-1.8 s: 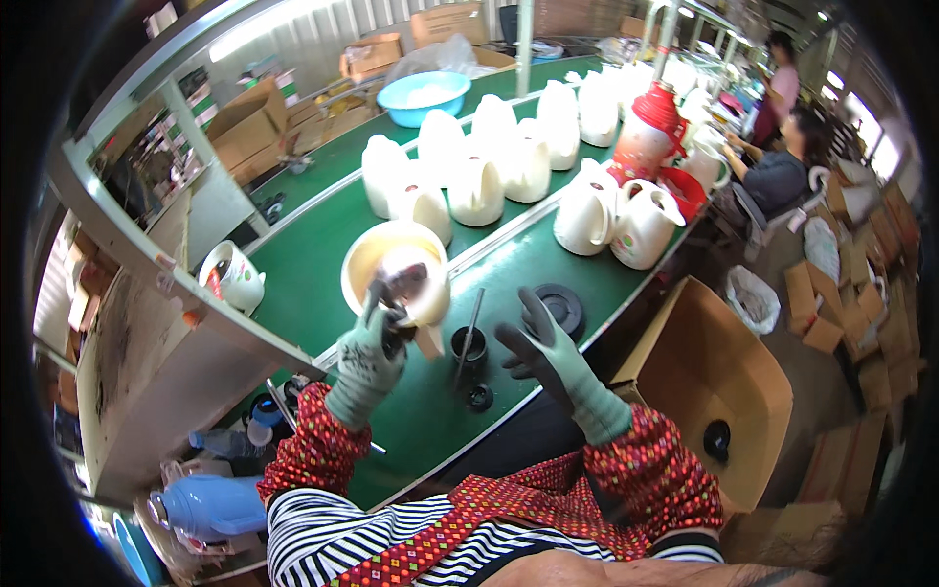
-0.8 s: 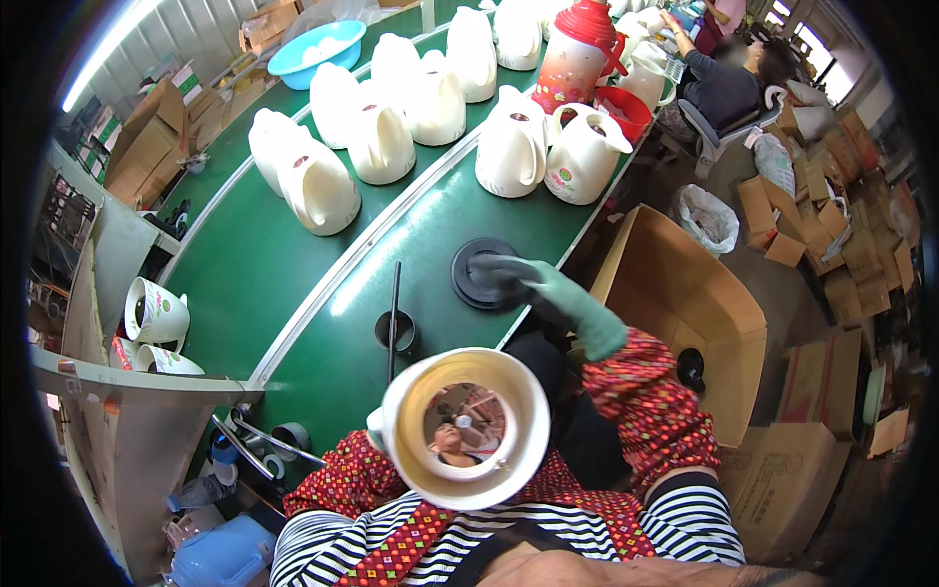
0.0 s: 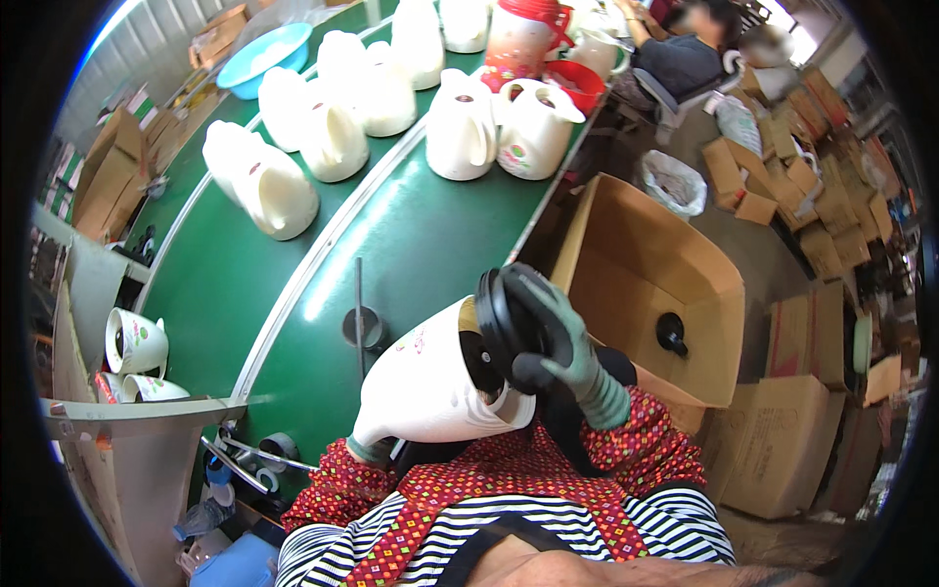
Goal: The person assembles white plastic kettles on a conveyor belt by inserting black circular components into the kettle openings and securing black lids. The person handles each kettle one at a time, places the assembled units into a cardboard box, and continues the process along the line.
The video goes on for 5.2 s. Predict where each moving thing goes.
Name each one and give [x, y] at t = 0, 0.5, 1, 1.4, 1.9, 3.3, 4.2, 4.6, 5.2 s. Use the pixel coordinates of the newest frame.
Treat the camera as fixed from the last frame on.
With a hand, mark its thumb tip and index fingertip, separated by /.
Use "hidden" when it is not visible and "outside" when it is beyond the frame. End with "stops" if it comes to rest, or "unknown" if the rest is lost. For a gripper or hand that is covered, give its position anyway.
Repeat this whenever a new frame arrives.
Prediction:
white plastic kettle: [440, 379] [509, 407] [524, 408] [517, 410] [514, 429] [520, 423] [508, 396] [569, 415] [588, 406]
black round kettle base: [502, 329] [564, 376] [582, 369] [584, 385] [570, 404] hidden hidden hidden [545, 385]
metal socket wrench with crossbar: [361, 326] [361, 326] [361, 326] [361, 326] [361, 326] [361, 326] [361, 326] [357, 341] [478, 324]
left hand: [419, 375]/[434, 363] [466, 385]/[470, 371] [461, 377]/[462, 342] [443, 341]/[442, 328] [483, 400]/[495, 362] [475, 419]/[498, 341] [495, 459]/[494, 409] [387, 388]/[345, 333] [467, 352]/[466, 325]
right hand: [512, 365]/[515, 272] [595, 421]/[595, 339] [604, 437]/[622, 345] [625, 453]/[635, 378] [594, 465]/[605, 377] [525, 466]/[517, 414] [591, 392]/[570, 357] [598, 370]/[610, 359] [578, 358]/[568, 321]

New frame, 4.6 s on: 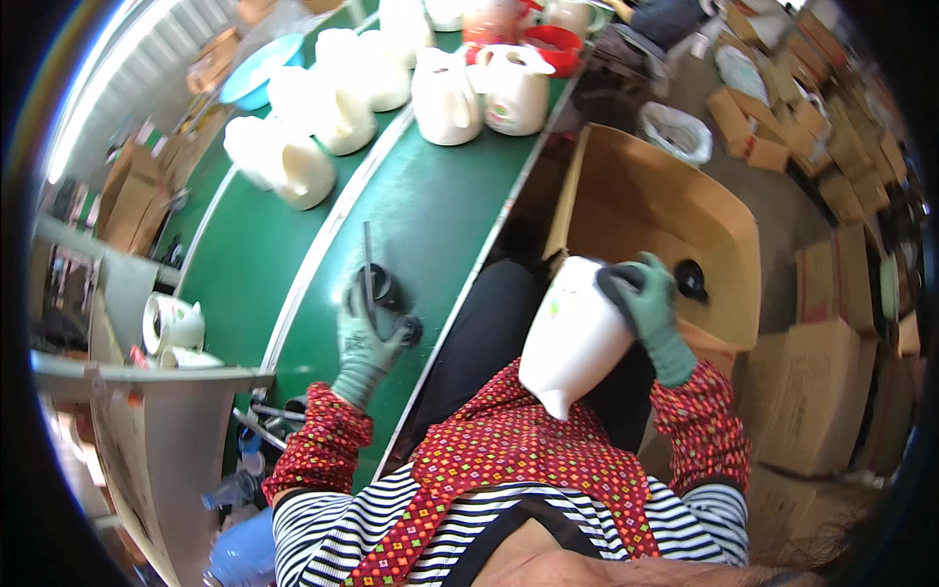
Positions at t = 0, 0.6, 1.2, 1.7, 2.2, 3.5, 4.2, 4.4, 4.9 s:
white plastic kettle: [577, 335] [566, 290] [573, 331] [573, 330] [529, 356] [253, 232] [235, 202] stops
black round kettle base: hidden [560, 269] [575, 316] [574, 329] [511, 334] hidden hidden hidden hidden
black round kettle base: [690, 279] [690, 279] [690, 279] [690, 279] [690, 279] [690, 279] [690, 279] [690, 279] [665, 282]
metal socket wrench with crossbar: [371, 283] [473, 246] [585, 260] [559, 300] [532, 295] [405, 278] stops
left hand: [403, 327]/[359, 277] [459, 265]/[461, 248] [593, 254]/[605, 227] [563, 262]/[558, 233] [516, 255]/[532, 242] [251, 261]/[256, 257] [346, 175]/[336, 169] [374, 188]/[362, 179] [393, 196]/[379, 175]
right hand: [598, 283]/[610, 274] [561, 255]/[544, 220] [557, 251]/[550, 252] [565, 266]/[562, 251] [564, 305]/[568, 249] [514, 236]/[498, 234] [686, 299]/[709, 275] [685, 307]/[702, 275] [677, 282]/[673, 284]

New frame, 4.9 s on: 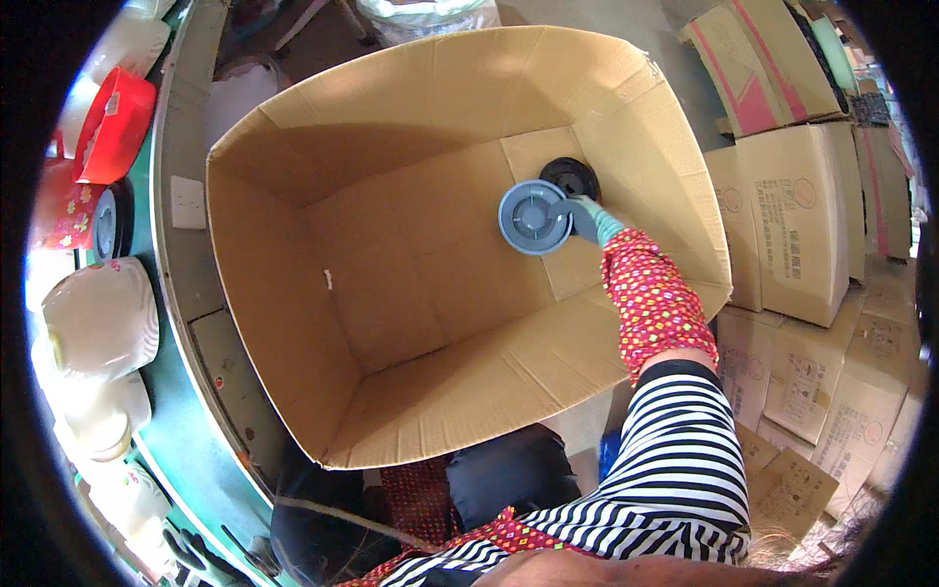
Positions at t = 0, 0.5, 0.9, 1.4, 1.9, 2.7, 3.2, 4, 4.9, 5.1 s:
black round kettle base: [569, 179] [465, 153] [184, 516] [226, 537] [227, 561] [227, 561] [227, 561] [236, 485] outside outside
black round kettle base: [534, 217] [483, 236] [263, 517] [248, 501] [206, 436] [212, 417] stops
left hand: [186, 515]/[164, 507] [225, 551]/[201, 542] [256, 574]/[244, 577] [223, 586]/outside outside outside outside outside outside outside
right hand: [552, 208]/[547, 208] [509, 229]/[480, 195] [263, 523]/[232, 474] [229, 511]/[219, 483] [236, 456]/[191, 448] outside outside [247, 484]/[249, 459] outside outside

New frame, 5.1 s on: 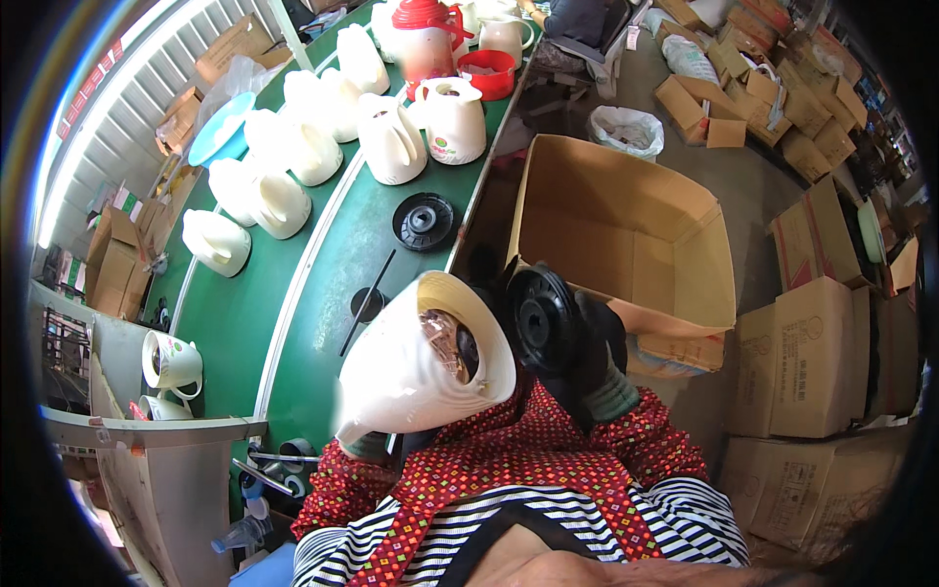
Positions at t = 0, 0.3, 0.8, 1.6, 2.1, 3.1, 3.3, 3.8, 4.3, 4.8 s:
white plastic kettle: [425, 360] [436, 372] [449, 356] [450, 356] [484, 350] [433, 338] [439, 365] [461, 356] [458, 334] [519, 391]
black round kettle base: [541, 318] [502, 328] [530, 321] [539, 326] [564, 344] hidden hidden hidden hidden [507, 329]
left hand: [417, 352]/[409, 325] [419, 364]/[410, 339] [404, 347]/[391, 325] [414, 321]/[410, 295] [438, 333]/[429, 291] [386, 328]/[371, 308] [413, 351]/[397, 301] [456, 405]/[456, 354] [456, 390]/[417, 349] [366, 348]/[342, 299]
right hand: [558, 311]/[527, 284] [513, 349]/[501, 279] [507, 312]/[482, 285] [538, 364]/[516, 275] [537, 325]/[514, 308] [527, 359]/[530, 295] [475, 421]/[435, 363] [489, 393]/[462, 356] [541, 328]/[530, 300] [512, 343]/[519, 326]

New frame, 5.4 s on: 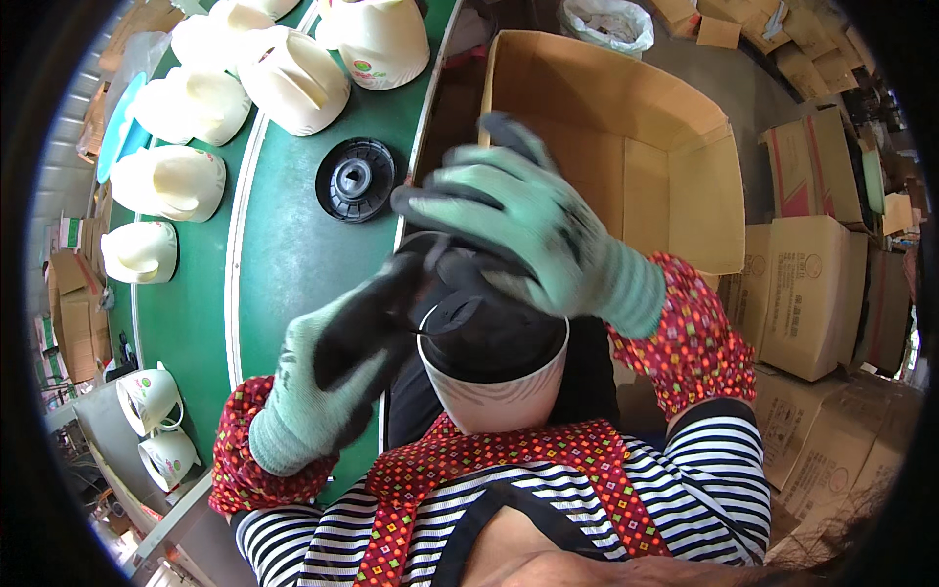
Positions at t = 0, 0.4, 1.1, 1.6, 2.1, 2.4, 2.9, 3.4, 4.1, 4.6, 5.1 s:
white plastic kettle: [494, 382] [518, 385] [479, 387] [481, 397] [448, 308] [216, 308] [173, 259] stops
white plastic kettle: [148, 399] [148, 399] [148, 399] [148, 399] [148, 399] [148, 399] [148, 399] [149, 390] [280, 381] [386, 408] [272, 400]
black round kettle base: [493, 335] [526, 351] [459, 357] [477, 340] hidden hidden hidden hidden hidden hidden hidden
black round kettle base: [357, 179] [357, 179] [357, 179] [357, 179] [357, 179] [357, 179] [357, 179] [357, 179] [357, 179] [357, 179] [382, 177]
metal socket wrench with crossbar: [433, 271] [510, 298] [488, 301] [371, 268] [307, 326] stops
left hand: [396, 339]/[401, 265] [499, 324]/[500, 235] [458, 247]/[466, 227] [337, 282]/[343, 301] [367, 409]/[308, 351] [234, 372]/[232, 347] [170, 297]/[154, 312] [159, 382]/[147, 395] [300, 462]/[254, 448] [387, 424]/[401, 372] [326, 382]/[332, 336]
right hand: [470, 280]/[430, 229] [508, 266]/[497, 252] [509, 355]/[515, 268] [521, 404]/[505, 328] [520, 203]/[492, 211] [349, 237]/[336, 220] [434, 276]/[415, 273] [387, 301]/[378, 299] [312, 359]/[315, 311] [413, 385]/[391, 343] [401, 173]/[423, 151]

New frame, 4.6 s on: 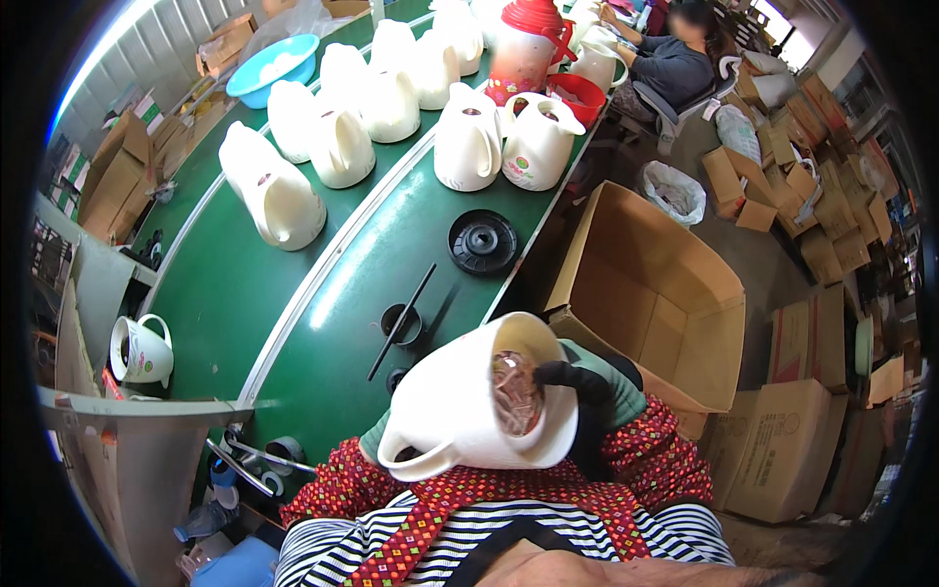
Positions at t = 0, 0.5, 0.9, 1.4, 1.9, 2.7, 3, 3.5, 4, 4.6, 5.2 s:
white plastic kettle: [481, 396] [354, 362] [385, 321] [505, 385] [481, 427] [486, 395] [512, 392] [508, 430] [512, 418] [514, 427] [517, 418]
black round kettle base: [483, 242] [483, 248] [513, 347] [598, 408] [559, 407] [575, 386] [606, 378] [606, 444] [600, 425] [623, 441] hidden
left hand: [473, 410]/[494, 378] [424, 365]/[435, 336] [439, 371]/[450, 337] [468, 429]/[477, 390] [463, 435]/[465, 393] [408, 377]/[419, 354] [402, 358]/[429, 339] [453, 384]/[488, 376] [465, 393]/[455, 363] [446, 388]/[471, 372] [472, 465]/[514, 397]
right hand: [547, 362]/[512, 346] [504, 252]/[523, 243] [557, 320]/[532, 310] [616, 377]/[564, 349] [564, 441]/[577, 362] [590, 397]/[568, 348] [609, 393]/[593, 340] [581, 515]/[602, 417] [605, 401]/[578, 356] [615, 457]/[620, 389] [551, 461]/[538, 416]

